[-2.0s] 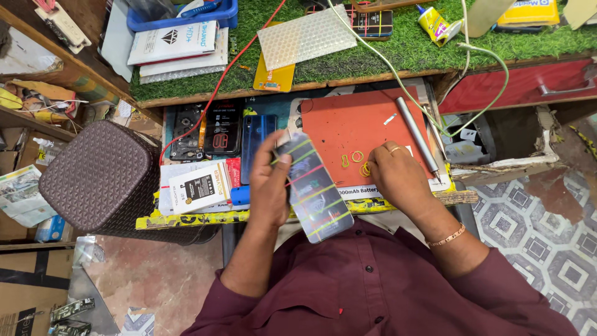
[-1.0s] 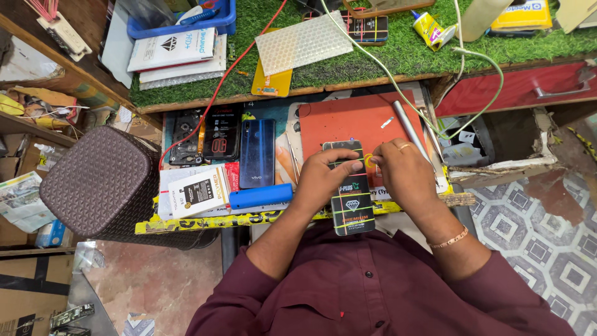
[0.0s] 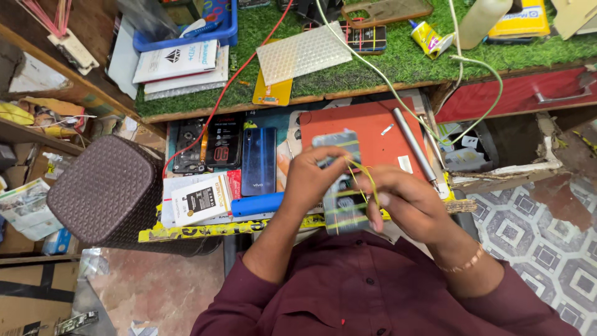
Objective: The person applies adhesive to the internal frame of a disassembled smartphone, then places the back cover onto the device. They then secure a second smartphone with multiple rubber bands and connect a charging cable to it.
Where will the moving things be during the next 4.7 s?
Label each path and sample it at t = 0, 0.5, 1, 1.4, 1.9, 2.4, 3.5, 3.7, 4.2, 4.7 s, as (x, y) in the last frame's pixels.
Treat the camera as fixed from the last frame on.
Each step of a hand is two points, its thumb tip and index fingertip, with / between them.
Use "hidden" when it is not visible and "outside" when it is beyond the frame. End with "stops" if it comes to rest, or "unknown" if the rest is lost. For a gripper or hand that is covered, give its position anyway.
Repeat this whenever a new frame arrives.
smartphone wrapped in rubber bands: (341, 184) (356, 189) (344, 177) (341, 159) (382, 155) (382, 175) (351, 162) (352, 163) stops
yellow rubber band: (367, 177) (375, 166) (358, 178) hidden hidden hidden hidden hidden hidden hidden
left hand: (346, 161)/(346, 154) (366, 172)/(343, 122) (348, 148)/(315, 100) (338, 131)/(311, 96) (322, 134)/(334, 118) (300, 139)/(308, 127) (319, 141)/(377, 152) (321, 142)/(378, 156) stops
right hand: (381, 199)/(362, 189) (364, 196)/(366, 138) (345, 225)/(337, 170) (381, 176)/(373, 157) (403, 167)/(358, 145) (422, 175)/(350, 173) (402, 144)/(404, 124) (401, 146)/(400, 133) (398, 149)/(395, 137) (399, 154)/(397, 141)

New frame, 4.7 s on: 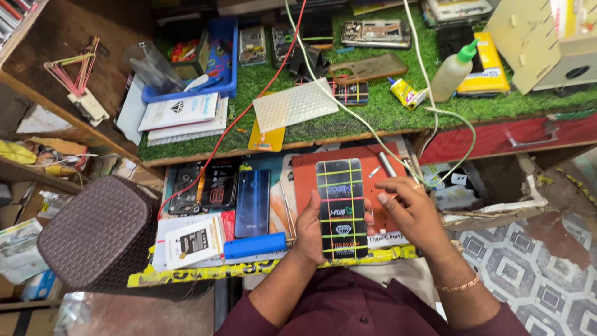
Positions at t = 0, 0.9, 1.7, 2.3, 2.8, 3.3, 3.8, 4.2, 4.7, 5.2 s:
smartphone wrapped in rubber bands: (341, 209) (345, 209) (342, 203) (340, 204) (340, 205) (343, 203) (334, 185) (333, 176) (334, 178) (339, 182)
pale green charging cable: (390, 152) (390, 152) (390, 152) (390, 152) (390, 152) (397, 154) (391, 150) (405, 185) stops
left hand: (312, 189)/(366, 201) (315, 186)/(369, 203) (313, 182)/(367, 197) (311, 184)/(365, 197) (312, 185)/(365, 198) (312, 185)/(370, 196) (297, 171)/(355, 167) (295, 169)/(336, 149) (296, 171)/(335, 151) (302, 174)/(357, 164)
right hand: (382, 198)/(380, 186) (382, 200)/(378, 189) (376, 203)/(374, 193) (375, 201)/(374, 189) (373, 203)/(372, 190) (437, 122)/(446, 111) (417, 187)/(409, 178) (368, 227)/(358, 225) (367, 229)/(355, 228) (363, 233)/(361, 226)

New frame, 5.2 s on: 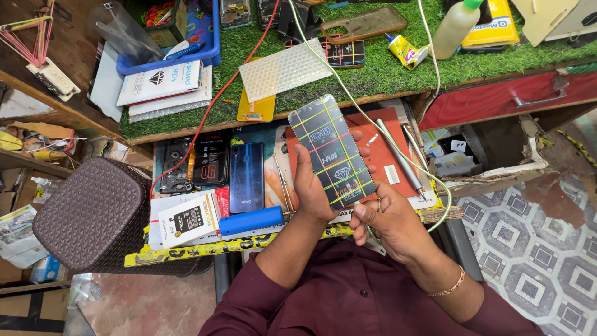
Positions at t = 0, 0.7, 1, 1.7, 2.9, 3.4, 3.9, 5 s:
smartphone wrapped in rubber bands: (332, 152) (320, 164) (325, 167) (341, 177) stops
pale green charging cable: (403, 156) (391, 141) (387, 148) (387, 150) (381, 147) stops
small SIM card tray: (368, 186) (368, 186) (368, 186) (372, 184) (347, 161) (356, 167) (355, 168) (355, 173)
left hand: (292, 146)/(351, 132) (288, 145)/(329, 136) (296, 148)/(334, 144) (338, 164)/(335, 155) (347, 168)/(352, 159) (350, 172)/(356, 163) (351, 174)/(356, 163) (356, 178)/(356, 171)
right hand: (358, 205)/(357, 197) (382, 174)/(374, 159) (372, 190)/(368, 176) (373, 188)/(374, 175) (384, 204)/(380, 199) (377, 175)/(373, 167) (376, 168)/(369, 161) (361, 172)/(359, 163)

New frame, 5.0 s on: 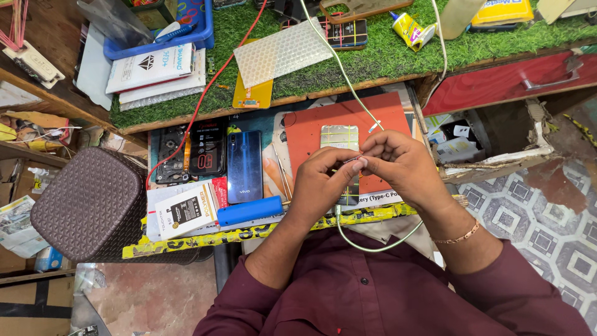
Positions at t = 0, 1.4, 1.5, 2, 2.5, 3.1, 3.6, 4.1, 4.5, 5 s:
smartphone wrapped in rubber bands: (340, 165) (382, 175) (386, 176) (379, 178) (370, 178) (369, 180) (369, 180) (368, 188) (376, 186) (377, 186)
pale green charging cable: (381, 128) (348, 105) (351, 108) (360, 115) (424, 174) (413, 166) (418, 171) (403, 159) (413, 165) (425, 168)
small SIM card tray: (357, 160) (339, 144) (337, 142) hidden hidden hidden hidden hidden (335, 155) (338, 161)
tiny red and white SIM card: (361, 160) (340, 143) (338, 141) hidden hidden hidden hidden hidden hidden hidden
left hand: (358, 165)/(358, 157) (330, 144)/(335, 142) (330, 144)/(334, 139) (331, 147)/(329, 138) (329, 148)/(327, 140) (329, 145)/(326, 136) (335, 140)/(331, 136) (324, 134)/(320, 128) (327, 151)/(330, 150) (331, 157)/(334, 159)
right hand: (363, 158)/(362, 149) (407, 183)/(369, 134) (410, 183)/(375, 135) (392, 182)/(375, 138) (379, 188)/(377, 136) (377, 189)/(376, 137) (375, 191)/(381, 140) (378, 197)/(370, 148) (388, 191)/(375, 142) (386, 200)/(385, 142)

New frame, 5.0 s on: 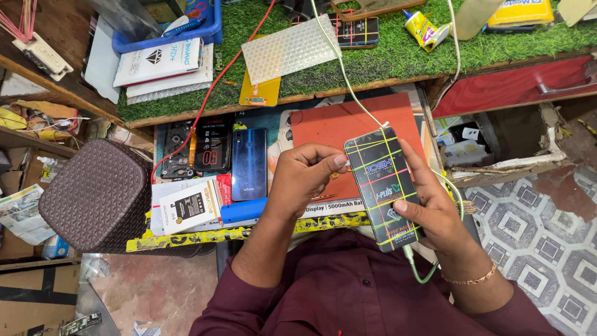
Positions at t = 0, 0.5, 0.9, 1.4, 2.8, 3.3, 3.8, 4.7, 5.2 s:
smartphone wrapped in rubber bands: (385, 189) (378, 191) (383, 188) (385, 193) (373, 194) (372, 185) stops
pale green charging cable: (435, 173) (416, 158) (422, 159) (419, 158) (419, 155) (425, 158) (421, 155) stops
left hand: (339, 159)/(342, 161) (337, 165)/(338, 143) (334, 170)/(344, 143) (335, 166)/(344, 144) (333, 170)/(335, 147) (333, 165)/(326, 153) (329, 164)/(322, 154) (330, 162)/(325, 146) (327, 164)/(319, 147)
right hand: (394, 205)/(395, 145) (387, 209)/(391, 148) (393, 202)/(393, 144) (397, 206)/(388, 146) (385, 207)/(382, 149) (389, 205)/(393, 151) (389, 188)/(393, 166) (392, 185)/(393, 165) (394, 181)/(394, 164)

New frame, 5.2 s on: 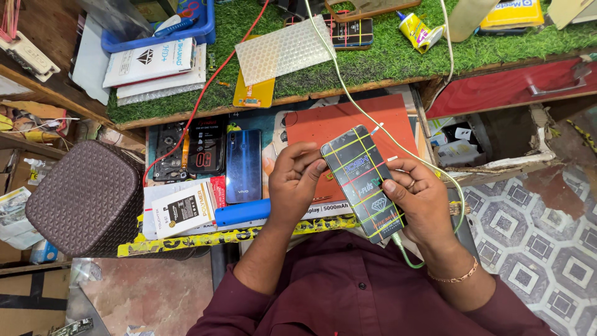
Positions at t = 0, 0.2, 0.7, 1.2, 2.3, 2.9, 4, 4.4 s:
smartphone wrapped in rubber bands: (365, 184) (364, 183) (363, 181) (385, 121) (351, 112) (347, 108) stops
pale green charging cable: (412, 154) (412, 153) (412, 152) (335, 63) (327, 38) stops
left hand: (321, 164)/(313, 147) (324, 165)/(320, 156) (323, 163)/(320, 155) (337, 148)/(345, 131) (329, 129)/(336, 122) (320, 120)/(330, 106) stops
right hand: (388, 182)/(388, 164) (388, 182)/(388, 164) (387, 181)/(388, 163) (415, 131)/(423, 109) (379, 114)/(381, 95) (384, 118)/(379, 96) stops

